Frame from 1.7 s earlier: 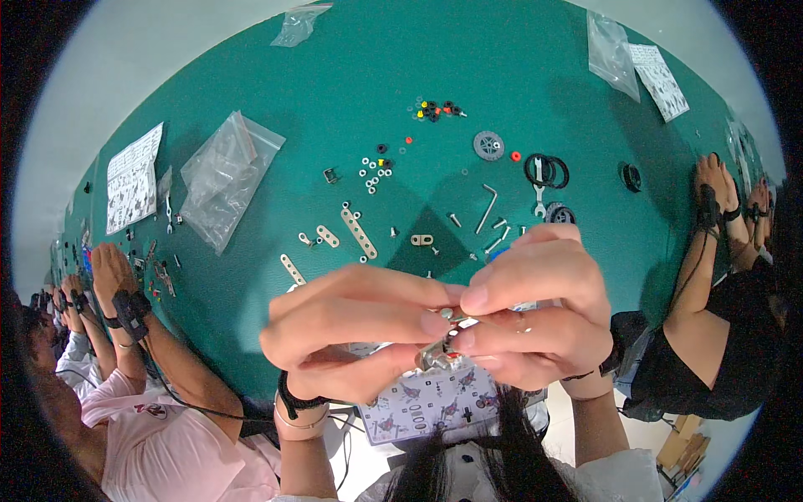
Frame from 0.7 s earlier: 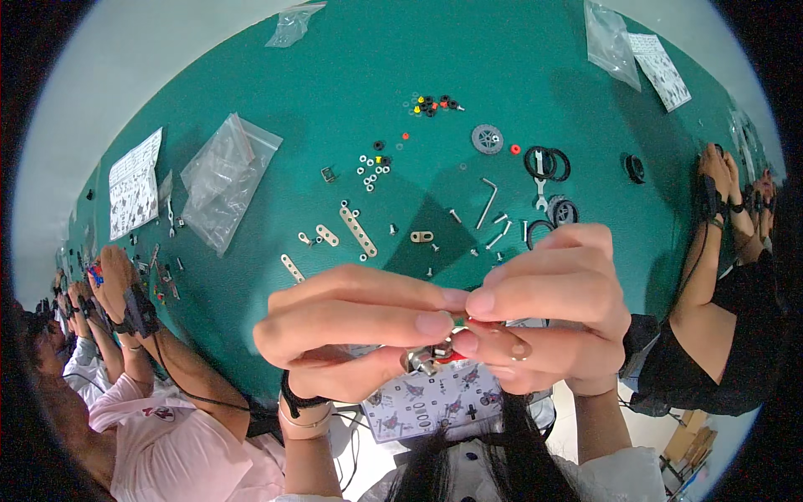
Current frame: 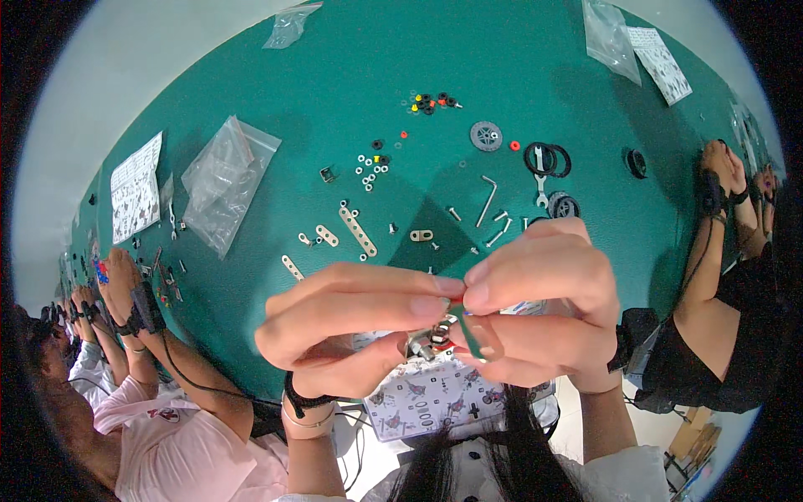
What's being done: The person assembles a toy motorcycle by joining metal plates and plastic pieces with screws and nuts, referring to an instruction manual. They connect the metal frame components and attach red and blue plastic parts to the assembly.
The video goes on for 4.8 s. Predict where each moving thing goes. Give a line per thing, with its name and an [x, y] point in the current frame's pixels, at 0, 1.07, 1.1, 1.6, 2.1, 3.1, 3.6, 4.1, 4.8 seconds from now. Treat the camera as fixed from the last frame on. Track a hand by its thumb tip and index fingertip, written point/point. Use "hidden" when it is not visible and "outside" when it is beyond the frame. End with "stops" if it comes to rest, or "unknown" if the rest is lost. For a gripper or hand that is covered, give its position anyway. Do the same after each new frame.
red, blue and silver toy motorcycle frame: [459, 329] [467, 320] [466, 320] [457, 328] [471, 324] [479, 325] [467, 318] [446, 319] [430, 268]
left hand: [422, 334]/[430, 301] [424, 325]/[430, 299] [424, 323]/[431, 300] [432, 333]/[429, 300] [423, 336]/[404, 328] [418, 340]/[392, 349] [420, 331]/[393, 325] [423, 352]/[388, 297] [411, 293]/[437, 242]
right hand: [456, 364]/[472, 344] [453, 326]/[463, 358] [453, 324]/[463, 361] [456, 330]/[463, 357] [451, 362]/[466, 364] [462, 336]/[464, 368] [457, 336]/[471, 356] [455, 329]/[457, 337] [462, 287]/[449, 280]

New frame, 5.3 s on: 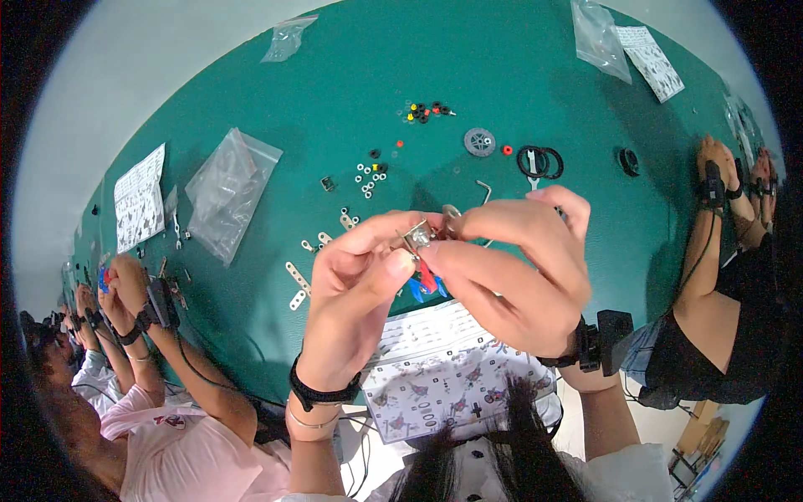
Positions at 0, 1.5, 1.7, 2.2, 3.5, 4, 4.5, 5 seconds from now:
red, blue and silver toy motorcycle frame: [425, 257] [394, 225] [410, 218] [404, 222] [396, 235] [383, 236] [369, 234] [365, 245]
left hand: [399, 262]/[427, 218] [369, 207]/[392, 179] [373, 209]/[395, 178] [379, 217]/[395, 186] [361, 220]/[395, 195] [350, 223]/[382, 193] [337, 216]/[364, 184] [332, 221]/[366, 194]
right hand: [458, 275]/[440, 253] [534, 285]/[599, 182] unknown

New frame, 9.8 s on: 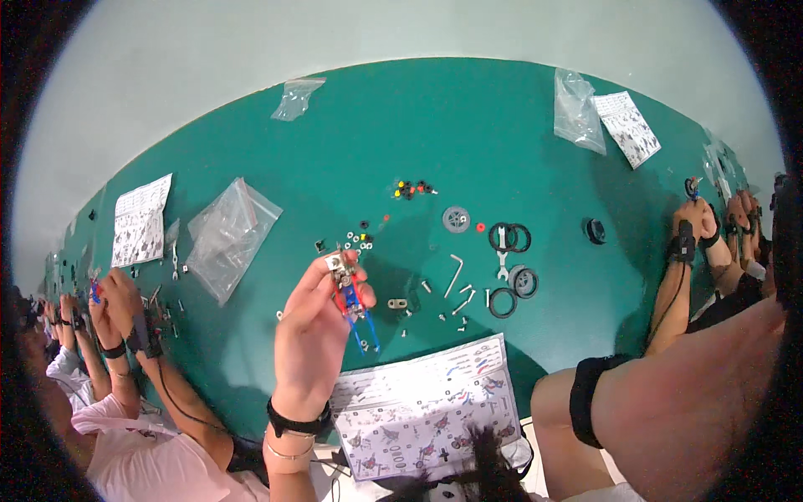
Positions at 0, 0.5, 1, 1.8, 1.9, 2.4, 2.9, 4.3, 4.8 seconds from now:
red, blue and silver toy motorcycle frame: [349, 297] [366, 299] [399, 336] [412, 354] [413, 352] [411, 368] stops
left hand: [325, 278]/[352, 255] [345, 282]/[372, 258] [389, 349]/[394, 309] [404, 388]/[405, 329] [407, 390]/[412, 333] [407, 386]/[413, 348] [396, 385]/[406, 344] [387, 382]/[406, 354] [388, 385]/[409, 349]

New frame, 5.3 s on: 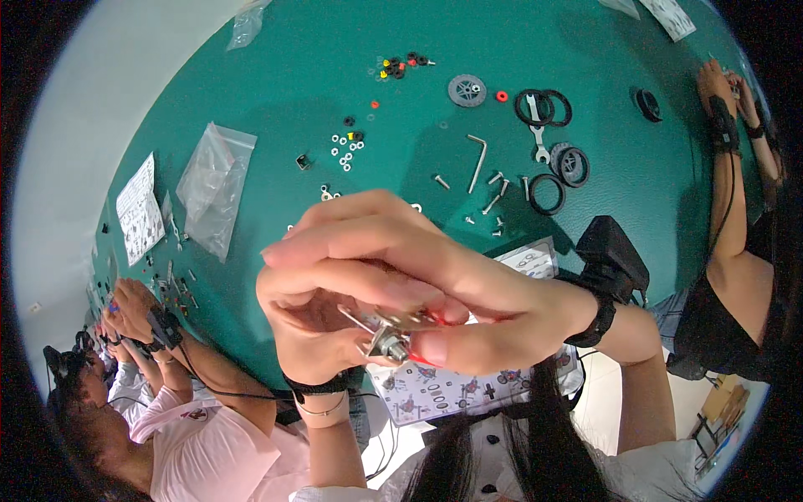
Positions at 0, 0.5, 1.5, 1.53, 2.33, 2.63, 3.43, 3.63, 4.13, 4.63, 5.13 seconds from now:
red, blue and silver toy motorcycle frame: [408, 331] [433, 329] [416, 223] [413, 225] [380, 209] [390, 197] [412, 172] [408, 167] [378, 186] [364, 173] [392, 184]
left hand: [381, 364]/[398, 296] [396, 355]/[372, 308] [358, 233]/[367, 219] [355, 232]/[364, 217] [327, 219]/[335, 175] [385, 223]/[340, 174] [360, 207]/[338, 185] [365, 220]/[333, 183] [361, 218]/[346, 180] [347, 209]/[333, 178] [372, 214]/[364, 181]
right hand: [428, 372]/[291, 256] [444, 348]/[311, 233] [431, 228]/[397, 176] [429, 231]/[394, 180] [393, 240]/[385, 168] [411, 217]/[395, 171] [435, 195]/[420, 140] [429, 182]/[411, 121] [406, 198]/[384, 133] [407, 221]/[385, 130] [442, 172]/[416, 111]

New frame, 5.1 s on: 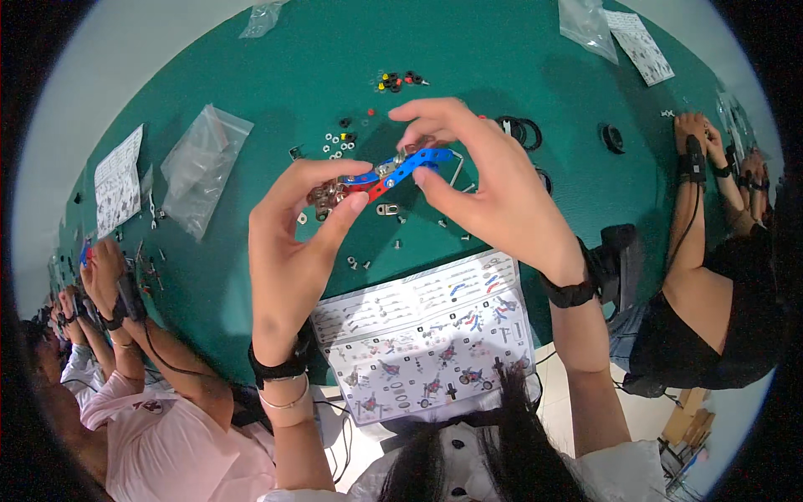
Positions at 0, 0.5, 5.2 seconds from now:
red, blue and silver toy motorcycle frame: [385, 174] [386, 180] [423, 191]
right hand: [428, 170]/[415, 116] [388, 193]/[387, 182] [376, 151]/[391, 157]

